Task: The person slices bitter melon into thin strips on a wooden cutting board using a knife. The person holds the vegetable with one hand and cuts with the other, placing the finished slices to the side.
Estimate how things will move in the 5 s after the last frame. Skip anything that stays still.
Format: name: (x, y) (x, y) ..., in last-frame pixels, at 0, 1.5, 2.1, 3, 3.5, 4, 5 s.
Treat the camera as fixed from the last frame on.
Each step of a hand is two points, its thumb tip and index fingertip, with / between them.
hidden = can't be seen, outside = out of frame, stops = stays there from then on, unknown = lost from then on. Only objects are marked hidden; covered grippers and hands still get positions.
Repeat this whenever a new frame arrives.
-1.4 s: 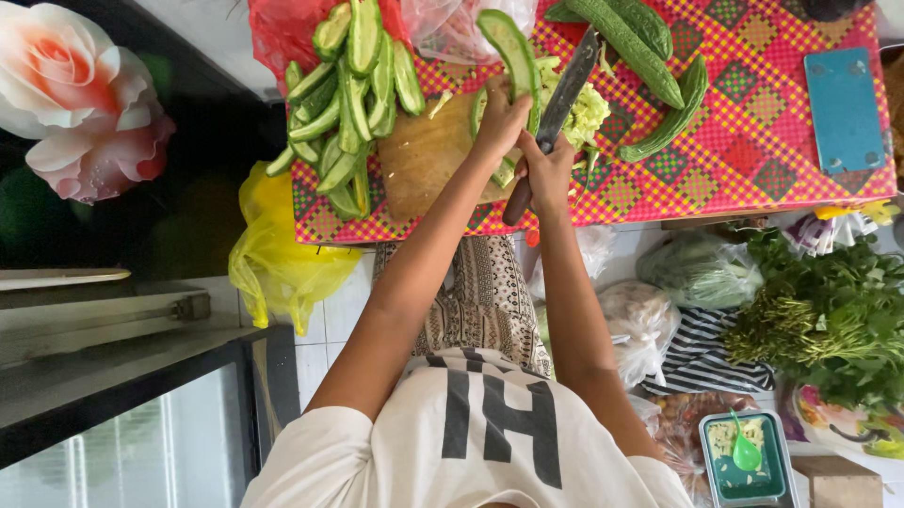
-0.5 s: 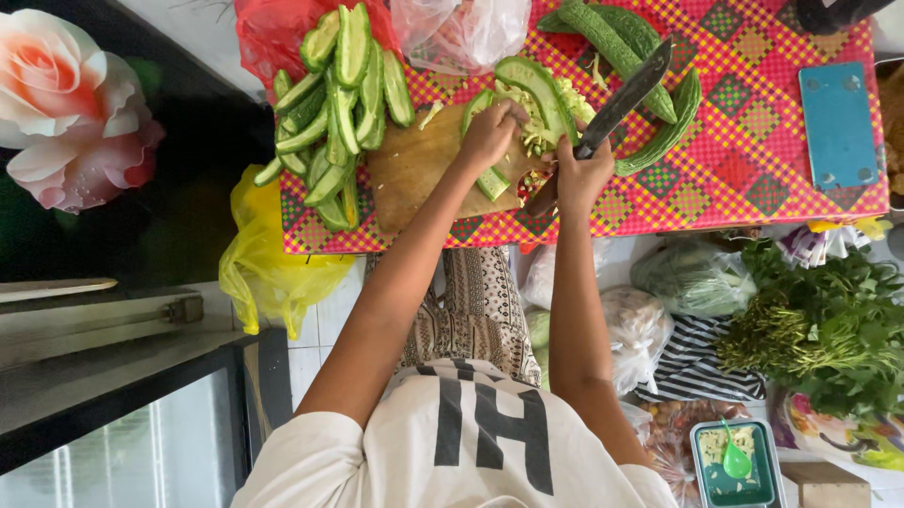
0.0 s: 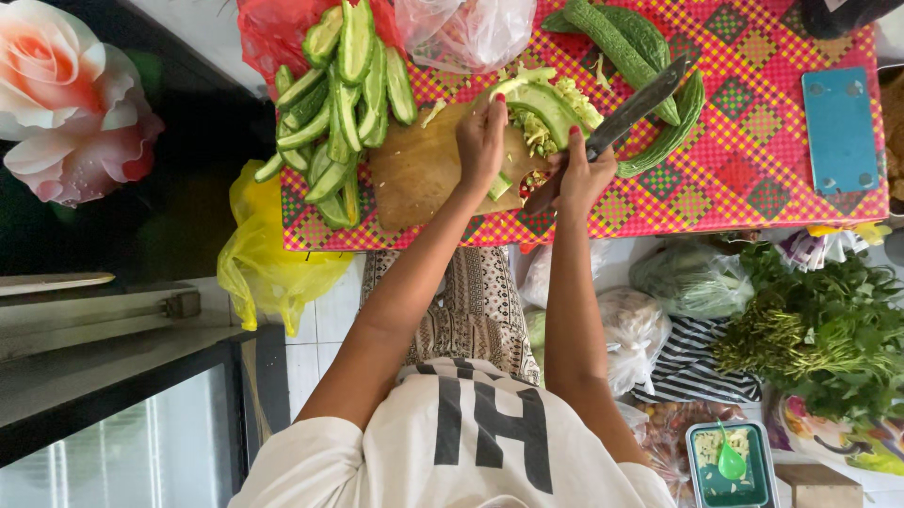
kitchen knife with brown handle: (607, 134) (543, 125) (473, 145) (465, 139) (475, 152) (489, 152) (515, 153)
long bitter melon half: (544, 103) (459, 91) (452, 85) (445, 67) (445, 57) (447, 64) (449, 103)
left hand: (507, 98)/(507, 119) (434, 79)/(463, 78) (425, 86)/(439, 71) (419, 74)/(423, 60) (449, 78)/(445, 56) (472, 89)/(448, 71) (435, 76)/(451, 74)
right hand: (576, 125)/(581, 123) (546, 137)/(563, 96) (482, 177)/(487, 133) (476, 167)/(474, 127) (481, 168)/(481, 126) (475, 173)/(475, 134) (489, 154)/(486, 163)

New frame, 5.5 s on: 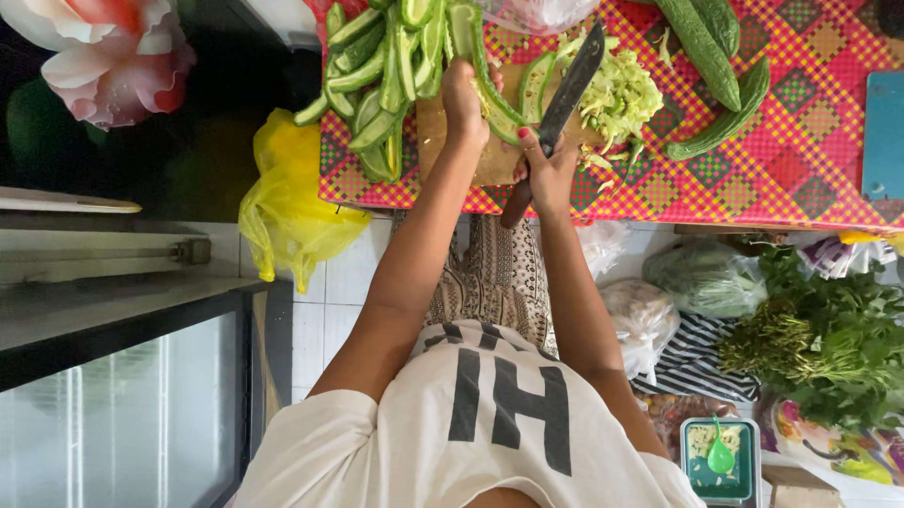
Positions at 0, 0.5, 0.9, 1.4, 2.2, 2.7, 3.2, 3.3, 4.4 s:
kitchen knife with brown handle: (554, 123) (570, 127) (633, 114) (648, 129) (578, 120) (567, 114) (563, 112) (560, 111) (534, 121)
long bitter melon half: (479, 76) (500, 71) (572, 54) (605, 60) (563, 40) (558, 34) (547, 37) (545, 38) (519, 41)
left hand: (477, 59)/(491, 52) (509, 88)/(514, 49) (568, 62)/(552, 64) (582, 108)/(578, 94) (542, 11)/outside (540, 19)/(553, 18) (527, 24)/(528, 10) (526, 26)/(526, 12) (494, 36)/(512, 37)
right hand: (527, 126)/(530, 130) (545, 119)/(544, 132) (602, 101)/(604, 114) (627, 109)/(623, 116) (575, 145)/(592, 104) (560, 153)/(576, 113) (558, 151)/(572, 108) (557, 154)/(569, 110) (537, 159)/(543, 117)

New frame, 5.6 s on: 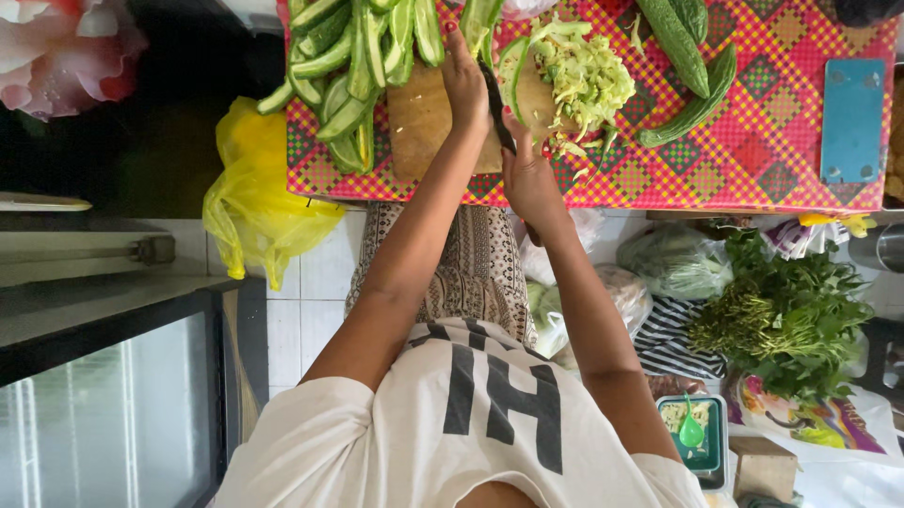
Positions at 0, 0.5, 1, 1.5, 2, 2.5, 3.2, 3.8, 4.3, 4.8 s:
kitchen knife with brown handle: (506, 135) (578, 109) (559, 97) (569, 96) (579, 103) (603, 100) (633, 122) (533, 110) stops
long bitter melon half: (477, 28) (505, 26) (521, 2) (511, 20) (540, 25) (567, 36) (626, 43) (488, 32) (455, 34) (461, 63)
small pale pulp scrap: (459, 56) (459, 56) (459, 56) (459, 56) (459, 56) (459, 56) (459, 56) (459, 56) (459, 56) (467, 5)
left hand: (451, 26)/(492, 37) (482, 2)/(508, 10) (510, 12)/(523, 24) (519, 29)/(525, 27) (537, 49)/(554, 52) (567, 54)/(578, 54) (577, 74)/(568, 58) (507, 88)/(473, 37) (462, 73)/(446, 56) (474, 31)/(469, 30)
right hand: (507, 152)/(512, 109) (551, 115)/(561, 98) (527, 95)/(525, 81) (534, 95)/(534, 80) (545, 89)/(551, 72) (566, 89)/(576, 72) (621, 92)/(616, 99) (505, 110)/(511, 108) (501, 133)/(529, 112) (503, 133)/(529, 115)

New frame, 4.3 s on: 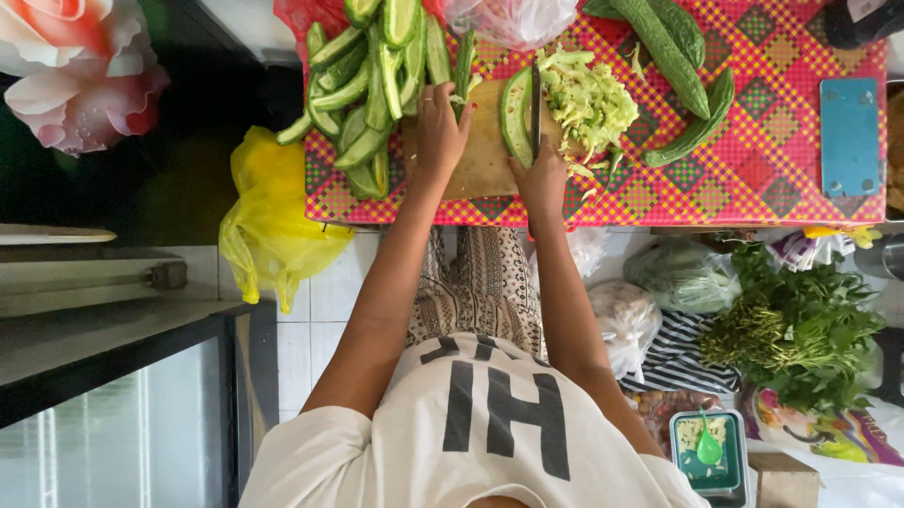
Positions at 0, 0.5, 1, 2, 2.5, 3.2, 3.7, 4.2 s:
kitchen knife with brown handle: (535, 134) (537, 135) (606, 156) (601, 139) (533, 120) (507, 107) (488, 91) (493, 103)
long bitter melon half: (465, 68) (488, 81) stops
seeded bitter melon half: (514, 117) (514, 117) (592, 114) (594, 89) (470, 59) (457, 49) stops
small pale pulp scrap: (473, 83) (474, 40) (468, 45) hidden hidden hidden hidden hidden
left hand: (467, 100)/(452, 85) (480, 62)/(475, 61) (475, 62)/(472, 64) (572, 62)/(571, 55) (450, 40)/(468, 23) (434, 8)/outside (433, 19)/outside (438, 35)/(456, 25)
right hand: (507, 156)/(534, 135) (508, 155)/(533, 138) (565, 162)/(590, 151) (558, 142)/(586, 126) (516, 129)/(538, 112) (514, 132)/(520, 83) (507, 146)/(498, 91) (507, 150)/(504, 101)

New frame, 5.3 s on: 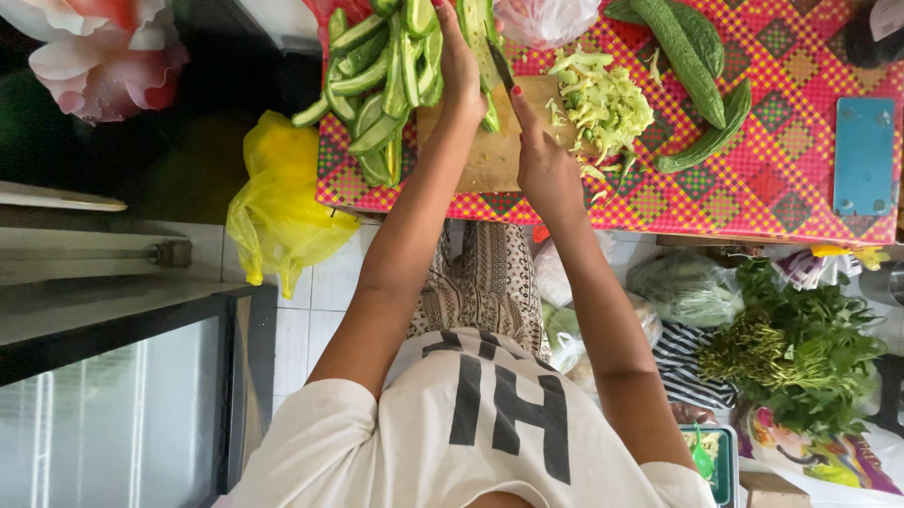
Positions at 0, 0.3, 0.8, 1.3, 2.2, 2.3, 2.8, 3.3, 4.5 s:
kitchen knife with brown handle: (513, 93) (500, 97) (517, 125) (503, 128) (554, 111) (560, 107) (580, 105) (651, 103) (671, 116)
seeded bitter melon half: (477, 49) (475, 50) (481, 49) (461, 36) (506, 58) (512, 57) (554, 50) (583, 97) (591, 103)
left hand: (436, 4)/outside (446, 13)/(477, 14) (444, 10)/(489, 15) (478, 22)/(480, 31) (501, 49)/(511, 45) (512, 63)/(516, 54) (523, 81)/(518, 46) (543, 115)/(544, 90) (540, 125)/(537, 99)
right hand: (524, 140)/(525, 92) (515, 151)/(507, 107) (516, 144)/(526, 95) (504, 148)/(510, 101) (530, 108)/(553, 82) (533, 108)/(534, 93) (548, 104)/(556, 97) (618, 79)/(624, 85) (631, 96)/(639, 103)

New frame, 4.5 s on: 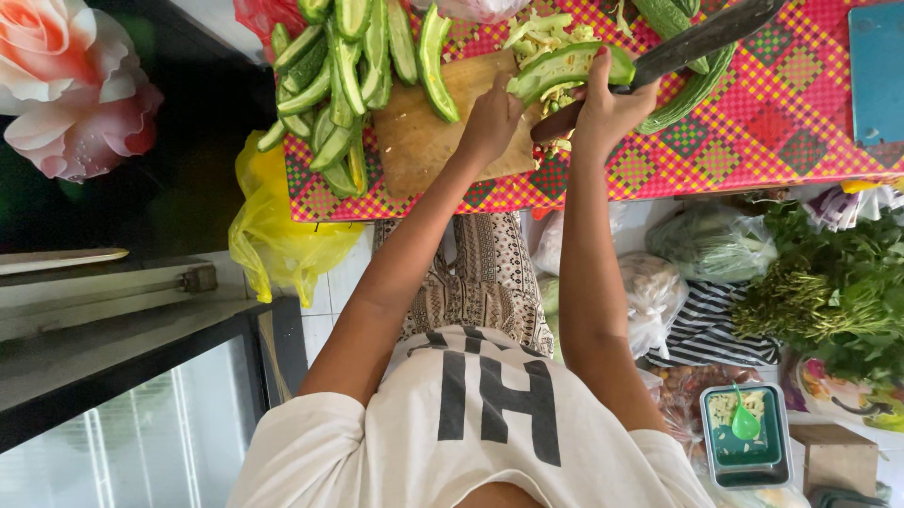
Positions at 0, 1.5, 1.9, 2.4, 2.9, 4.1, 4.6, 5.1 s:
kitchen knife with brown handle: (654, 65) (592, 74) (511, 92) (499, 127) (501, 131) (518, 129) (550, 109) (544, 86)
seeded bitter melon half: (568, 65) (509, 69) (452, 39) (454, 76) (465, 71) (463, 73) (411, 46) (469, 77)
left hand: (519, 97)/(513, 70) (509, 76)/(499, 54) (458, 43)/(447, 28) (471, 84)/(453, 68) (475, 85)/(454, 59) (473, 82)/(453, 54) (431, 56)/(404, 22) (481, 87)/(460, 50)
right hand: (606, 51)/(617, 56) (559, 79)/(577, 63) (535, 137)/(523, 94) (532, 168)/(506, 132) (536, 176)/(515, 137) (546, 160)/(514, 128) (553, 147)/(556, 104) (500, 96)/(526, 101)

